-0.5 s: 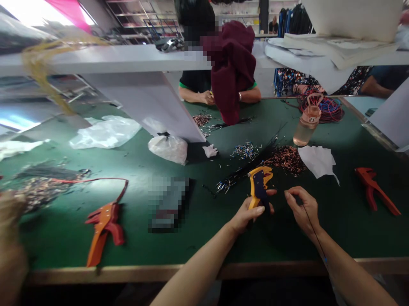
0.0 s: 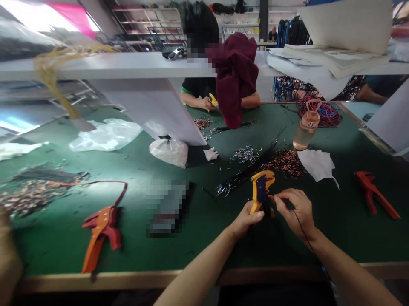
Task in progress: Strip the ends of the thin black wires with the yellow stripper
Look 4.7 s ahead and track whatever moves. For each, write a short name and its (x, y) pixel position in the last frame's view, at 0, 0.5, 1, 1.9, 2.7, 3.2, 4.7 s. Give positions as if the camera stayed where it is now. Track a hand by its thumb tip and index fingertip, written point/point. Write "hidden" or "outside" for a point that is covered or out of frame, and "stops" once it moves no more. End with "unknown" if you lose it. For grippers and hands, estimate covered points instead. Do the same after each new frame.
yellow and navy wire stripper: (261, 189) (259, 188) (258, 190) (251, 186) (263, 196) (263, 198) (258, 190)
thin black wire with blue tip: (302, 228) (303, 224) (304, 222) (310, 218) (318, 208) (318, 207) (301, 224)
left hand: (264, 214)/(270, 214) (262, 213)/(273, 202) (264, 213)/(271, 203) (258, 208)/(265, 199) (256, 221)/(276, 214) (264, 224)/(272, 221) (264, 214)/(271, 198)
right hand: (277, 195)/(274, 203) (277, 195)/(274, 202) (275, 196)/(274, 203) (280, 193)/(280, 197) (285, 186)/(286, 194) (285, 187)/(285, 195) (280, 194)/(279, 199)

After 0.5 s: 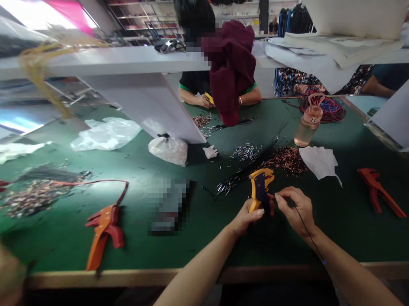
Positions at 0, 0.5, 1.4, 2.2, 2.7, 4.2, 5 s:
yellow and navy wire stripper: (259, 187) (259, 188) (251, 184) (263, 195) (263, 197) (258, 189) (260, 191)
thin black wire with blue tip: (304, 224) (306, 222) (312, 218) (320, 208) (321, 206) (303, 224) (298, 226)
left hand: (263, 212)/(274, 201) (264, 213)/(272, 202) (258, 208)/(266, 198) (256, 221)/(277, 213) (264, 224)/(273, 221) (265, 213)/(272, 196) (269, 214)/(270, 205)
right hand: (277, 194)/(275, 201) (276, 195)/(274, 202) (281, 191)/(281, 196) (286, 185)/(287, 193) (286, 186)/(286, 194) (281, 193)/(279, 198) (276, 197)/(274, 203)

